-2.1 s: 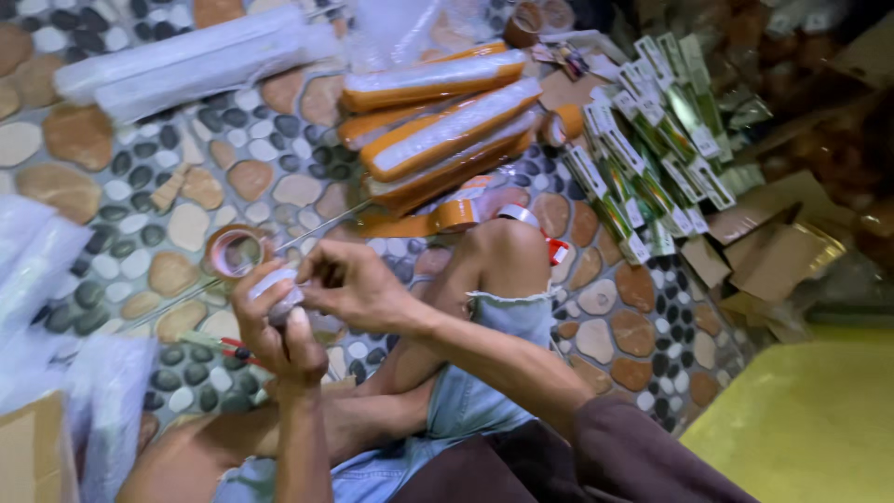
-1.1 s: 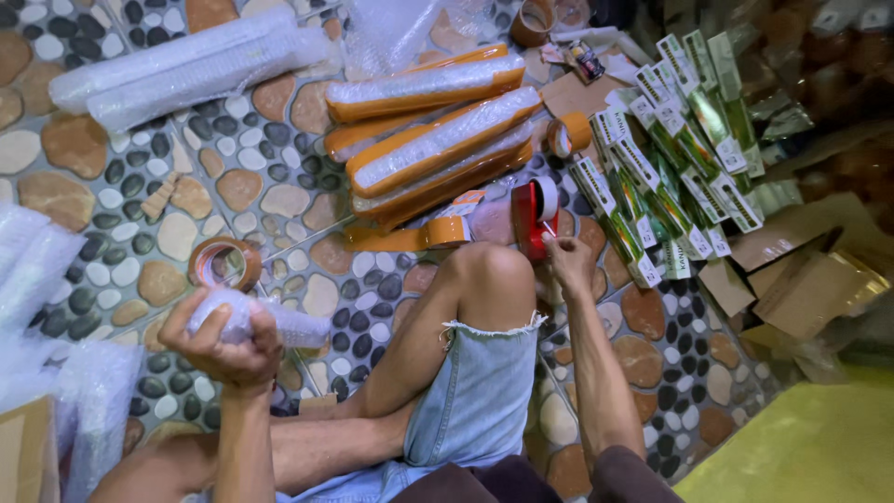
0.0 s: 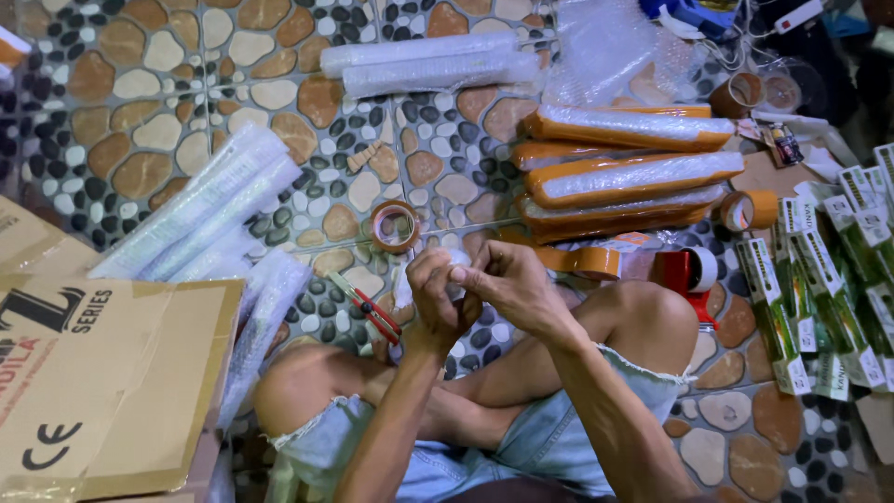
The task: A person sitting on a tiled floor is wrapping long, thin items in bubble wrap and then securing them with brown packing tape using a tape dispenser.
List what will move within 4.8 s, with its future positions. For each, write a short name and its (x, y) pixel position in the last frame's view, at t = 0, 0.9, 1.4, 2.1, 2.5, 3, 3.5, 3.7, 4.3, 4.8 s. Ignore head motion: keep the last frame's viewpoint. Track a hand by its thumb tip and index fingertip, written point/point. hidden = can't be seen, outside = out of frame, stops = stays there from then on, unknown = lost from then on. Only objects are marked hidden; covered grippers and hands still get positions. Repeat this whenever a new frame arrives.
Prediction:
long bubble-wrapped package: (447, 271) (452, 274) (463, 282) (465, 275) (470, 269) (507, 297) (413, 317) (363, 304) (447, 287) (450, 301)
brown packing tape roll: (394, 226) (394, 226) (394, 226) (394, 226) (394, 226) (394, 226) (404, 229) (418, 227) (504, 308) (489, 333)
left hand: (461, 276)/(457, 276) (467, 287)/(458, 260) (460, 277)/(460, 246) (465, 271)/(468, 261) (464, 305)/(481, 263) (507, 312)/(499, 287) (465, 335)/(459, 314) (380, 296)/(393, 297) (500, 319)/(463, 271) (475, 298)/(470, 297)
right hand: (452, 280)/(468, 287) (472, 280)/(451, 256) (707, 316)/(710, 310) (722, 343)/(738, 352) (469, 274)/(499, 288) (563, 316)/(568, 295) (410, 236)/(435, 258) (438, 233)/(456, 238) (499, 345)/(537, 290) (514, 363)/(513, 292)

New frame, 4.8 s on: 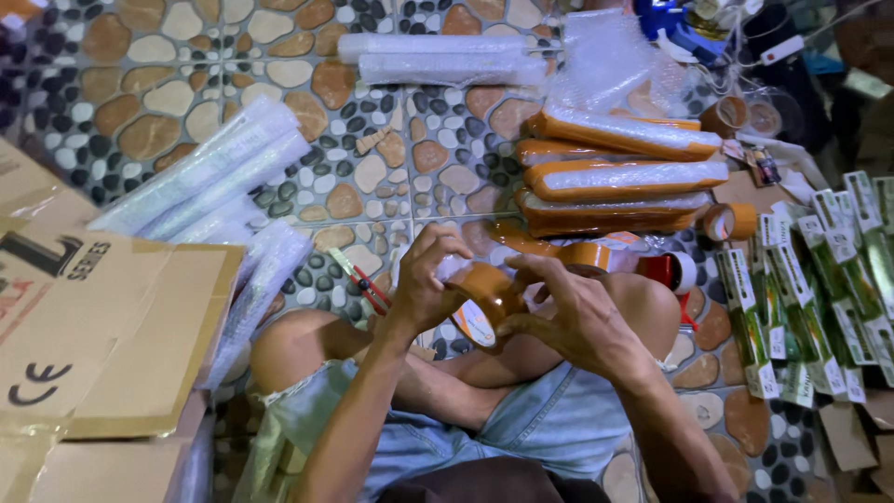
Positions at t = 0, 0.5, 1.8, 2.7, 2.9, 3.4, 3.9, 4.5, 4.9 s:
long bubble-wrapped package: (450, 268) (440, 261) (444, 242) (419, 264) (434, 263) (408, 247) (368, 216) (358, 228) (347, 212)
brown packing tape roll: (483, 303) (475, 290) (482, 276) (439, 230) (452, 234) (447, 230) (459, 278) (437, 295) (510, 289)
left hand: (473, 269)/(470, 266) (467, 255)/(462, 257) (474, 253)/(464, 235) (474, 290)/(378, 222) (455, 259)/(434, 216) (429, 272)/(418, 206) (281, 143)/(319, 164) (417, 290)/(431, 252) (444, 293)/(468, 255)
right hand: (506, 331)/(512, 262) (498, 322)/(513, 270) (523, 308)/(516, 308) (413, 250)/(431, 237) (432, 247)/(423, 249) (457, 233)/(466, 243) (443, 291)/(454, 291) (420, 285)/(455, 280) (501, 299)/(494, 291)

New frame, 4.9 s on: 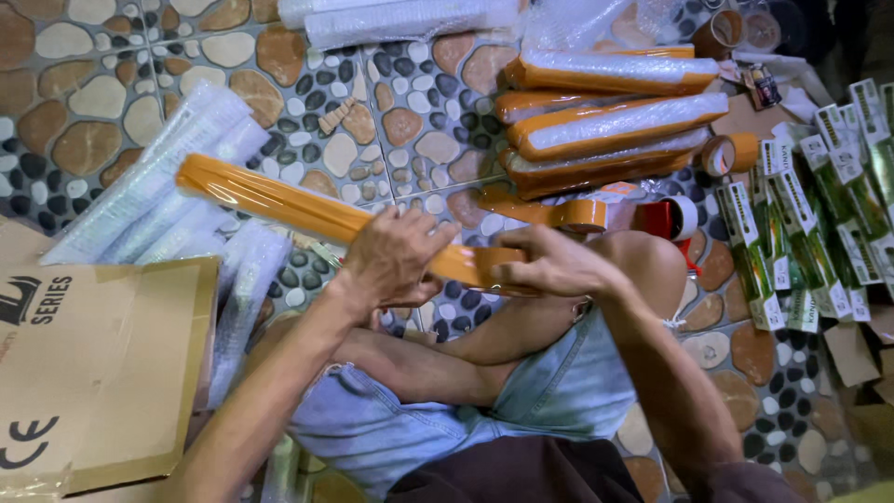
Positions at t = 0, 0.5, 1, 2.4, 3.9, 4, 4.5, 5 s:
long bubble-wrapped package: (314, 212) (398, 206) (351, 199) (487, 218) (459, 219) (458, 219) stops
brown packing tape roll: (503, 270) (420, 214) (438, 269) (354, 284) (305, 238) (307, 240) (304, 239) (316, 253)
red utility knife: (353, 278) (353, 278) (353, 278) (353, 278) (353, 278) (353, 278) (360, 281) (348, 235)
left hand: (434, 281)/(453, 239) (358, 143)/(369, 144) (264, 149)/(296, 144) (407, 261)/(375, 232) (373, 227)/(340, 225) (369, 228)/(347, 225) (351, 233)/(336, 223) (358, 237)/(348, 231)
right hand: (494, 283)/(487, 273) (407, 193)/(421, 213) (421, 259)/(457, 254) (443, 258)/(441, 221) (434, 247)/(437, 214) (441, 251)/(437, 211) (390, 324)/(382, 289) (367, 263)/(359, 243)

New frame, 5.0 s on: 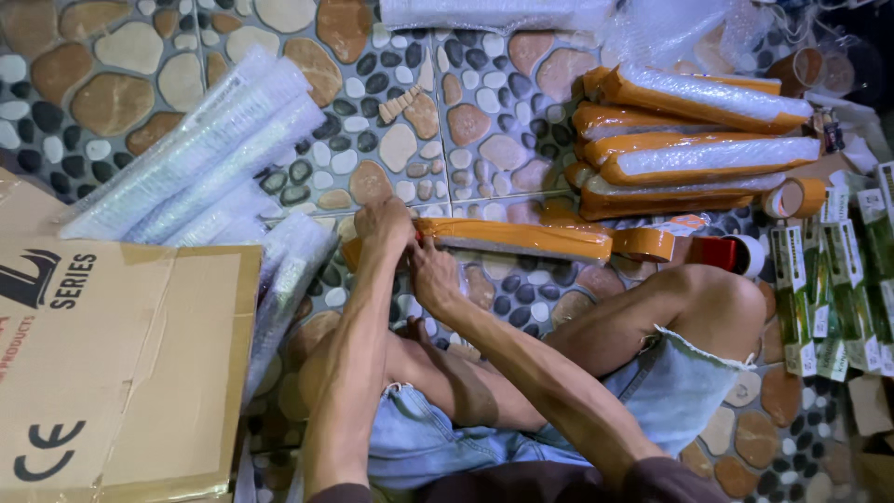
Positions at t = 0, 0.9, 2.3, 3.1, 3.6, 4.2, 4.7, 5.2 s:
long bubble-wrapped package: (513, 239) (513, 239) (703, 85) (693, 83) stops
long bubble-wrapped package: (223, 173) (223, 173) (223, 173) (243, 177) (674, 248) (589, 276) (597, 293) (600, 305)
brown packing tape roll: (363, 249) (357, 222) (429, 188) (431, 195) stops
red utility knife: (418, 240) (442, 281) stops
left hand: (411, 238)/(398, 228) (381, 214)/(363, 211) (463, 191)/(462, 188) (463, 219)/(459, 209) (636, 286)/(611, 215) (575, 288)/(579, 261) (574, 289)/(599, 273) (602, 325)/(613, 292)
right hand: (418, 266)/(409, 242) (447, 270)/(452, 255) (562, 113)/(569, 80) (335, 181)/(324, 143) (681, 291)/(672, 216) (608, 289)/(614, 267) (613, 313)/(623, 272) (623, 335)/(623, 327)

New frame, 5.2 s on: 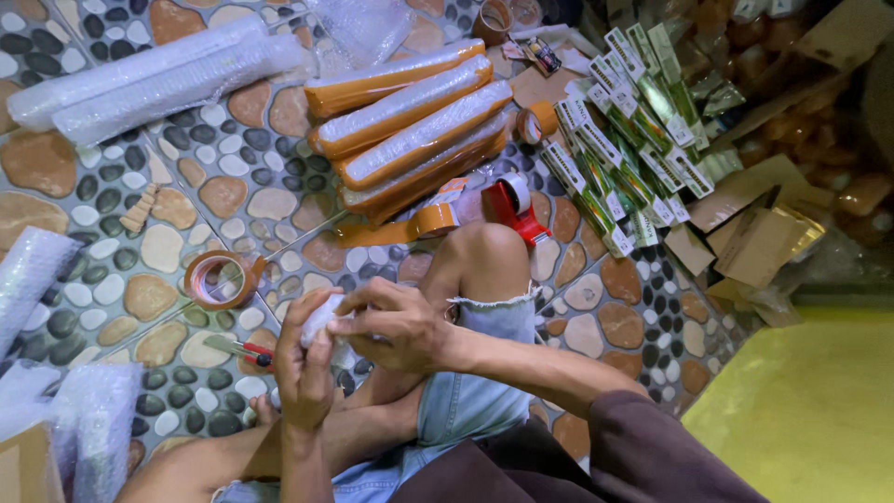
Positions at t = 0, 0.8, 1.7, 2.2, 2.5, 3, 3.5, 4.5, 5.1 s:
long bubble-wrapped package: (321, 321) (294, 335) (301, 351) (298, 344) (285, 332) (264, 319) (298, 323) (360, 329) (304, 349)
left hand: (326, 340)/(331, 303) (265, 347)/(285, 331) (286, 367)/(283, 335) (286, 338)/(225, 331) (290, 328)/(220, 327) (299, 310)/(249, 307) (325, 327)/(260, 306) (305, 395)/(269, 345) (292, 400)/(318, 302)
right hand: (346, 339)/(331, 335) (544, 254)/(551, 255) (289, 370)/(325, 326) (550, 213)/(551, 208) (531, 225)/(535, 228) (543, 237)/(550, 246) (310, 340)/(349, 272) (342, 364)/(347, 322) (331, 353)/(350, 339)

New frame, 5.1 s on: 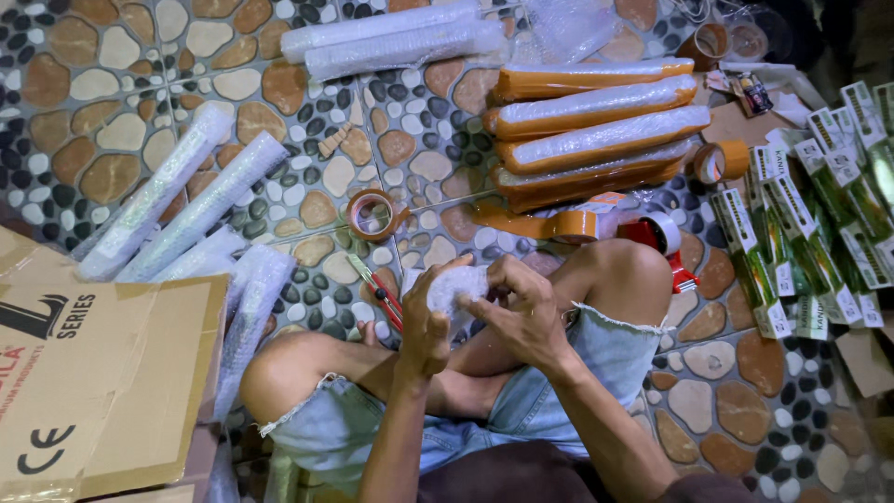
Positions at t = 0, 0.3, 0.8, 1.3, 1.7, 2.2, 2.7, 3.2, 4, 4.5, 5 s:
long bubble-wrapped package: (458, 293) (460, 274) (447, 308) (439, 313) (447, 304) (435, 299) (439, 307) (459, 265) (447, 257) (440, 248) (470, 248)
left hand: (437, 331)/(471, 261) (453, 289)/(470, 248) (430, 302)/(450, 291) (411, 306)/(415, 310) (451, 305)/(443, 292) (456, 314)/(456, 310) (461, 334)/(436, 313) (459, 268)/(436, 247) (439, 260)/(428, 234) (438, 255)/(425, 246) (456, 270)/(468, 256)
right hand: (464, 309)/(483, 304) (476, 295)/(488, 297) (447, 311)/(466, 287) (707, 258)/(710, 252) (708, 302)/(700, 303) (578, 291)/(580, 293) (449, 310)/(457, 300) (690, 272)/(694, 264) (683, 304)/(709, 322) (705, 304)/(719, 311) (466, 268)/(491, 282)

